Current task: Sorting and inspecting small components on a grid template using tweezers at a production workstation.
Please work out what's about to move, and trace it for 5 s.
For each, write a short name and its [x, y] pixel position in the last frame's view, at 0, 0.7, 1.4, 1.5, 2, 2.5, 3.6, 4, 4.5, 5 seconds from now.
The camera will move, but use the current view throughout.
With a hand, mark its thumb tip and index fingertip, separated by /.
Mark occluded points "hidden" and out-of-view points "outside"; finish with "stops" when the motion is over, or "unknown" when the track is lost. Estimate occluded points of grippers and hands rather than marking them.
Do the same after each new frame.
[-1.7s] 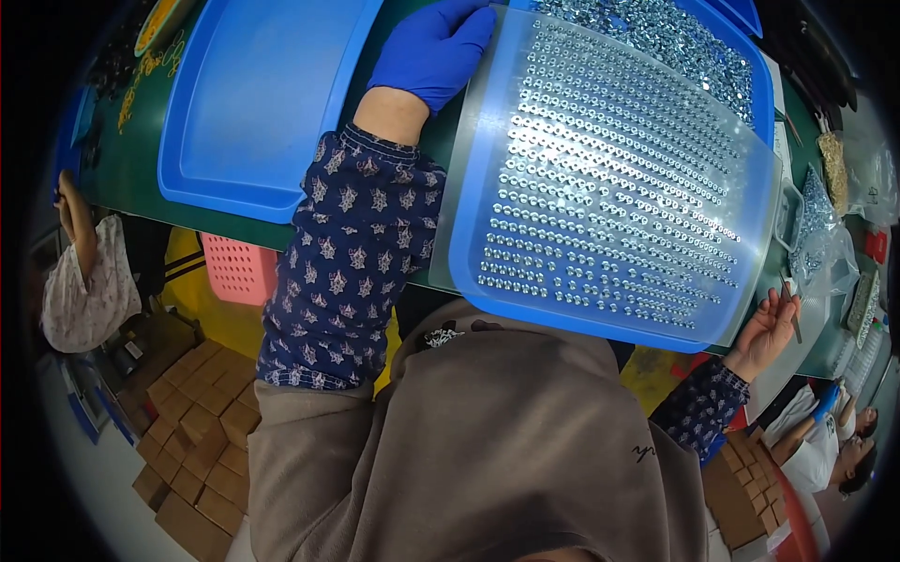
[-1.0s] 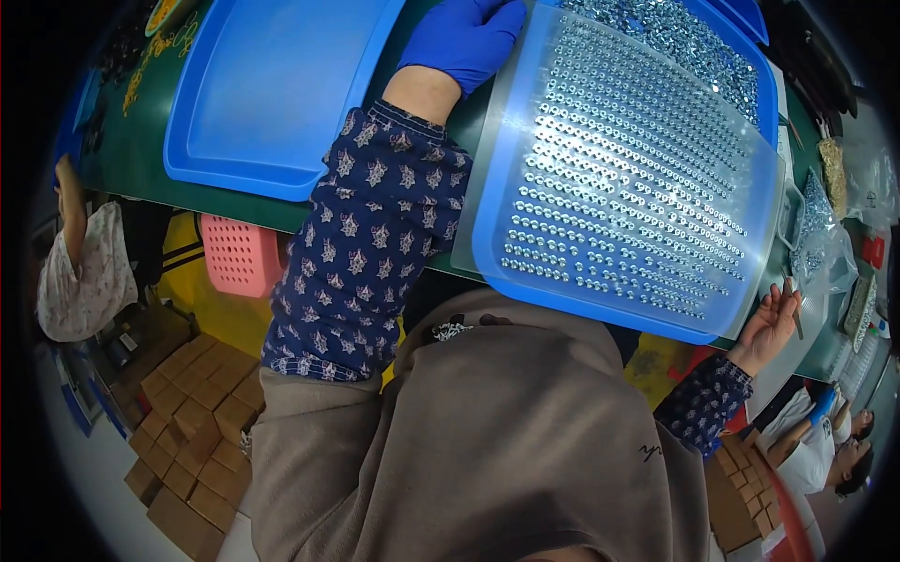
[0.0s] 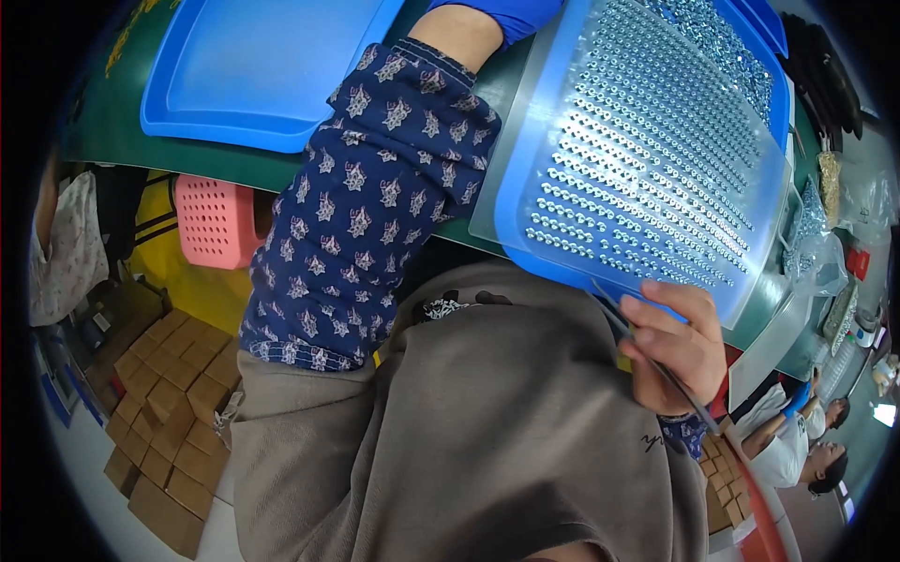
metal tweezers: [658, 362] [638, 332] [825, 291] [823, 290] [799, 296] [784, 302] [775, 298] [772, 300] [783, 322] [756, 356]
clear grid template with silver studs: [650, 146] [660, 156] [641, 165] [642, 165] [671, 158] hidden [665, 166] [661, 169] [641, 163] [622, 161]
right hand: [627, 336]/[651, 329] [614, 302]/[622, 300] [821, 271]/[825, 269] [819, 268]/[823, 267] [798, 293]/[800, 282] [784, 298]/[784, 283] [778, 311]/[781, 295] [775, 309]/[779, 291] [783, 331]/[789, 314] [757, 369]/[768, 349]

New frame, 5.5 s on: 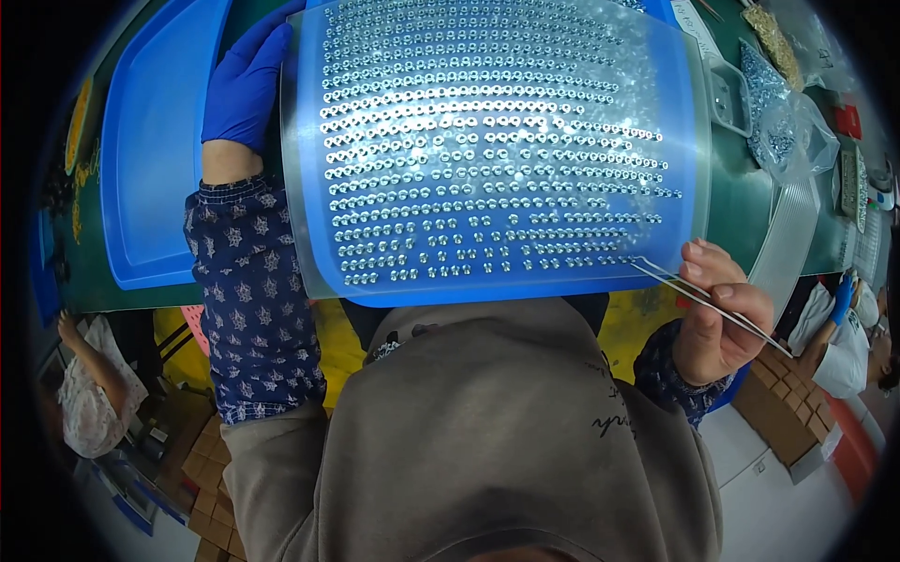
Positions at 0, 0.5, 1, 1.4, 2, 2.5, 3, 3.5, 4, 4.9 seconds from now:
metal tweezers: [714, 305] [741, 265] [749, 223] [750, 216] [751, 205] [754, 202] [750, 203] [750, 204] [752, 202] [584, 337]
clear grid template with silver studs: [488, 138] [489, 138] [492, 137] [488, 129] [481, 123] [482, 122] [476, 127] [479, 123] [489, 124] [469, 123]
left hand: [258, 35]/[280, 6] [263, 34]/[282, 9] [267, 32]/[296, 8] [298, 22]/[311, 10] [308, 15]/[326, 0] [303, 16]/[324, 6] [301, 24]/[317, 9] [303, 21]/[319, 7] [308, 19]/[325, 13] [307, 22]/[324, 14]
right hand: [705, 309]/[725, 292] [734, 262]/[744, 252] [750, 226]/[748, 207] [753, 225]/[747, 200] [762, 216]/[744, 192] [761, 212]/[743, 188] [760, 212]/[744, 190] [760, 216]/[744, 190] [763, 214]/[744, 188] [550, 336]/[575, 310]

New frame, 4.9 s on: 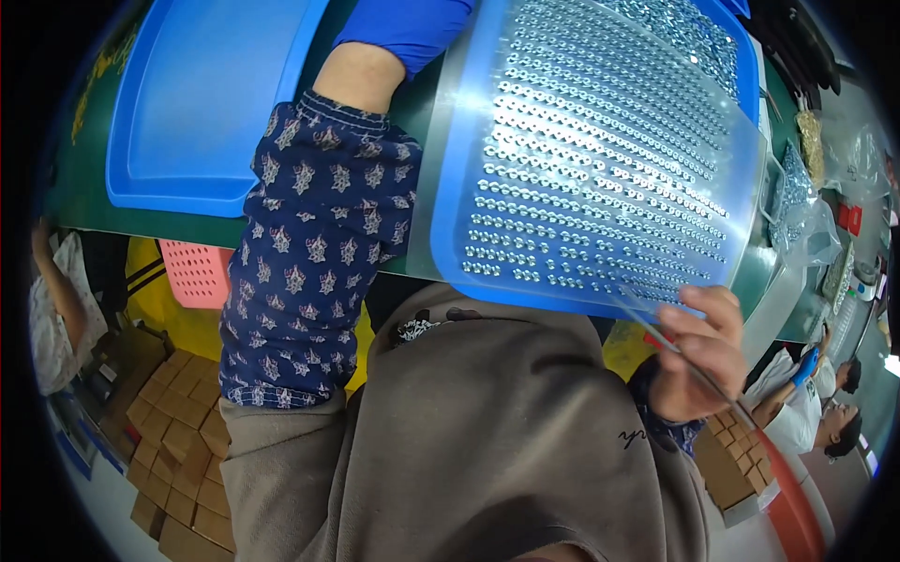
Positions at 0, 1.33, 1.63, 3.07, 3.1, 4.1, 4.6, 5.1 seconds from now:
metal tweezers: [685, 358] [816, 244] [816, 257] [777, 273] [778, 271] [705, 383] [636, 341] [636, 340]
right hand: [653, 354]/[685, 338] [810, 224]/[811, 220] [811, 236]/[813, 233] [779, 267]/[771, 251] [779, 267]/[771, 251] [650, 347]/[683, 347] [612, 310]/[629, 313] [607, 315]/[622, 314]

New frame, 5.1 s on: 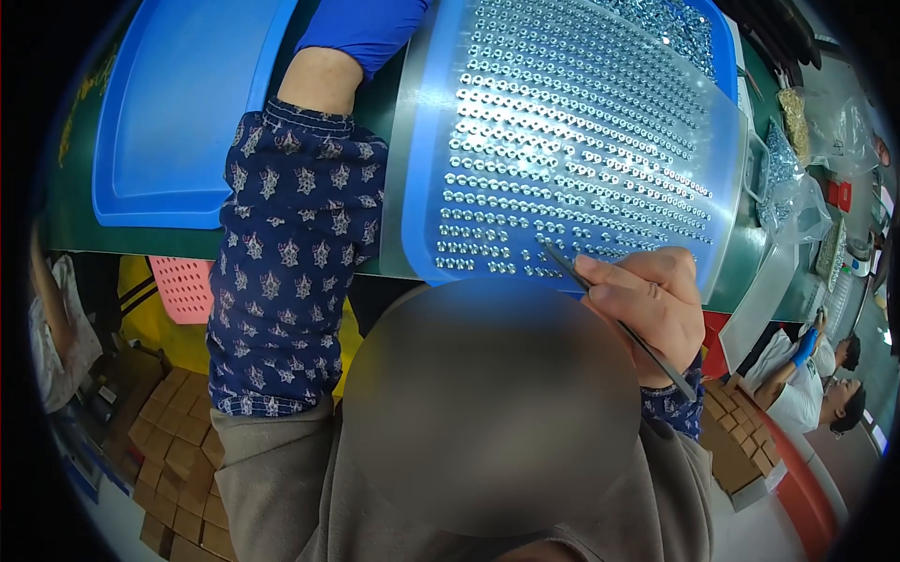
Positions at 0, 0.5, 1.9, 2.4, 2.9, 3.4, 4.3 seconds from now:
metal tweezers: [619, 322] [621, 318] [801, 236] [771, 261] [771, 259] [770, 257] [646, 294]
clear grid template with silver studs: [572, 142] [578, 141] [574, 149] [583, 141] [586, 138] [586, 132] [588, 124]
right hand: [589, 298]/[601, 294] [595, 289]/[610, 291] [797, 222]/[801, 217] [772, 256]/[765, 241] [773, 256]/[765, 240] [774, 257]/[767, 242] [614, 298]/[638, 264]

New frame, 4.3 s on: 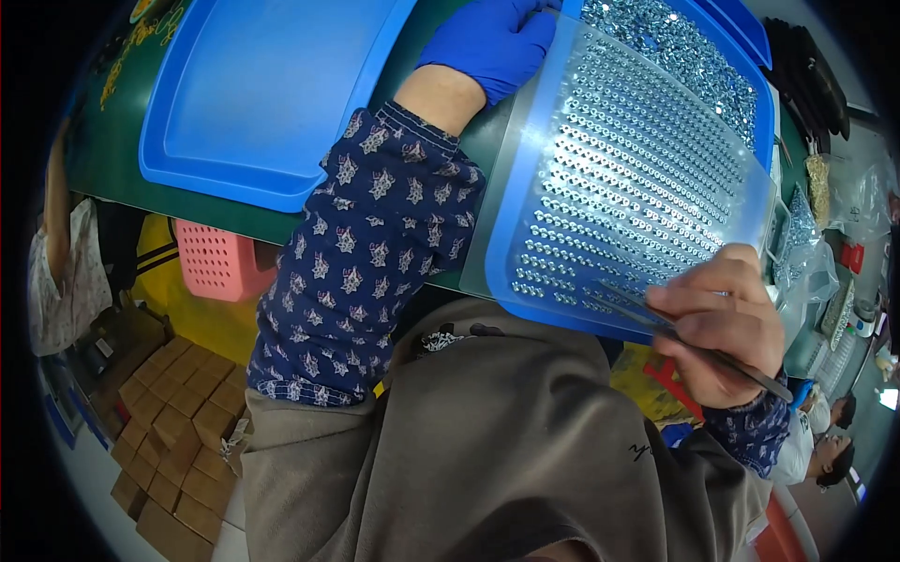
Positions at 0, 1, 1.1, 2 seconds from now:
metal tweezers: [689, 341] [620, 314] [618, 312] [807, 276]
clear grid template with silver studs: [647, 183] [644, 181] [644, 180] [640, 200]
left hand: [567, 14]/[565, 11] [575, 16]/[575, 13] [573, 13]/[576, 12] [540, 15]/outside
right hand: [662, 342]/[687, 317] [606, 301]/[604, 290] [602, 301]/[599, 289] [800, 265]/[806, 263]

